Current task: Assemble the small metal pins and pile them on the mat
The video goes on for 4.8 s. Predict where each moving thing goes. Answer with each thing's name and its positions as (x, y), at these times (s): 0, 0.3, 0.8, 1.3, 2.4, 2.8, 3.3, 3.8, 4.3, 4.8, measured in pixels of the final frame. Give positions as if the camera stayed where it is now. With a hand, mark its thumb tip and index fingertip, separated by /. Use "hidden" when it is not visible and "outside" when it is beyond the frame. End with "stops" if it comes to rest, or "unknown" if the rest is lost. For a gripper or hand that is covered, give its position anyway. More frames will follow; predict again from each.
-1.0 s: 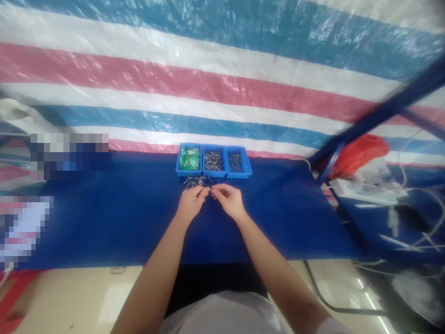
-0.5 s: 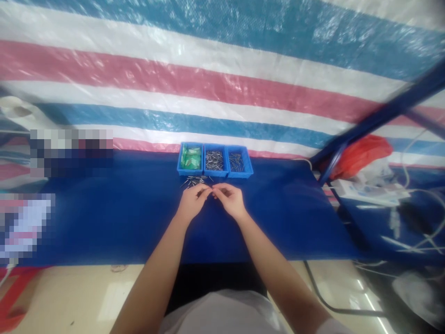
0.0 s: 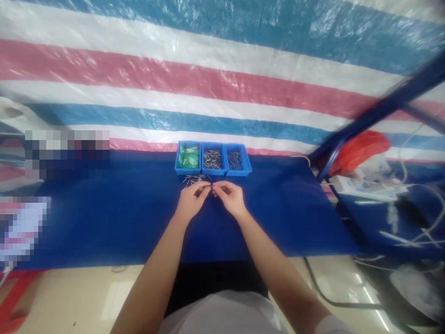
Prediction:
left hand: (209, 189)/(210, 185) (207, 187)/(209, 189) (209, 189)/(210, 188) (208, 188)/(209, 192) (207, 187)/(206, 193) (208, 189)/(209, 187) (208, 189)/(209, 188) (208, 189)/(208, 186) (209, 188)/(209, 192) (207, 187)/(209, 193)

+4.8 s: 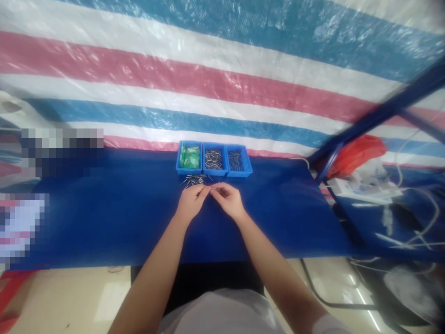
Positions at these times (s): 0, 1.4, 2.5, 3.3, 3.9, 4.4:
right hand: (211, 191)/(211, 188) (219, 184)/(216, 196) (224, 180)/(224, 182) (226, 181)/(224, 179) (218, 188)/(215, 187) (212, 192)/(214, 194)

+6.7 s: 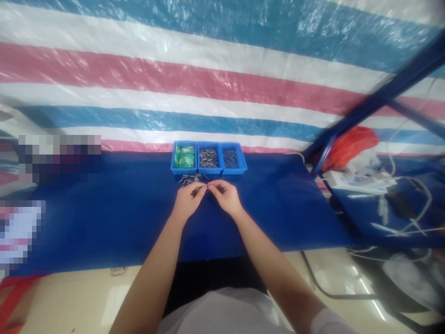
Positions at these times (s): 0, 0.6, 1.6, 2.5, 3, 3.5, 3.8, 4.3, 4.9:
thin metal pin: (208, 186) (207, 186) (206, 185) (207, 187) (208, 185) (207, 185) (208, 186) (213, 185) (220, 185)
right hand: (208, 186)/(208, 185) (208, 186)/(209, 185) (208, 187)/(207, 186) (209, 185)/(209, 196) (208, 186)/(208, 186) (208, 186)/(209, 183) (210, 183)/(211, 184) (212, 182)/(213, 167) (235, 154)/(228, 153)

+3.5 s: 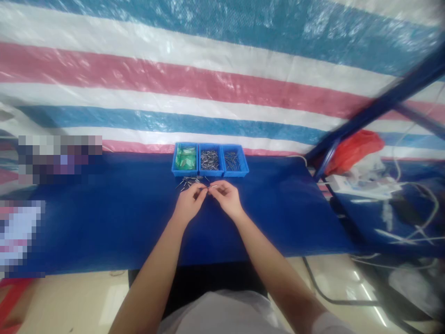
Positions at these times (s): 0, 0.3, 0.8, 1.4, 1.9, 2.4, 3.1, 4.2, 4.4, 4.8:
thin metal pin: (209, 187) (209, 189) (214, 188) (221, 188) (221, 188) hidden hidden hidden hidden hidden
thin dark metal pin: hidden hidden hidden hidden hidden (217, 182) (206, 183) (203, 184) stops
right hand: (209, 189)/(210, 186) (212, 186)/(213, 186) (214, 185)/(214, 169) (237, 156)/(230, 155) (231, 154)/(228, 157) (220, 184)/(215, 184) (210, 185)/(207, 186) (206, 184)/(204, 186) (207, 183)/(205, 189) (205, 184)/(203, 181)

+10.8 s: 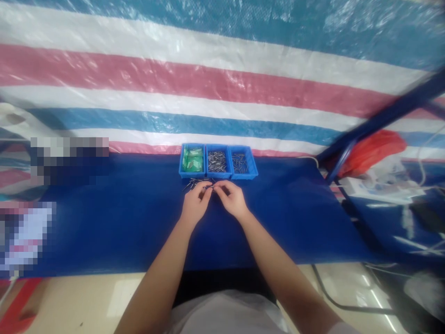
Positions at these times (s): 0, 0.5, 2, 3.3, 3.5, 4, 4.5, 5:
right hand: (216, 188)/(214, 188) (214, 189)/(212, 189) (213, 191)/(212, 190) (214, 189)/(213, 192) (215, 188)/(214, 193) (214, 189)/(213, 188) (223, 180)/(220, 176) (221, 168)/(217, 163)

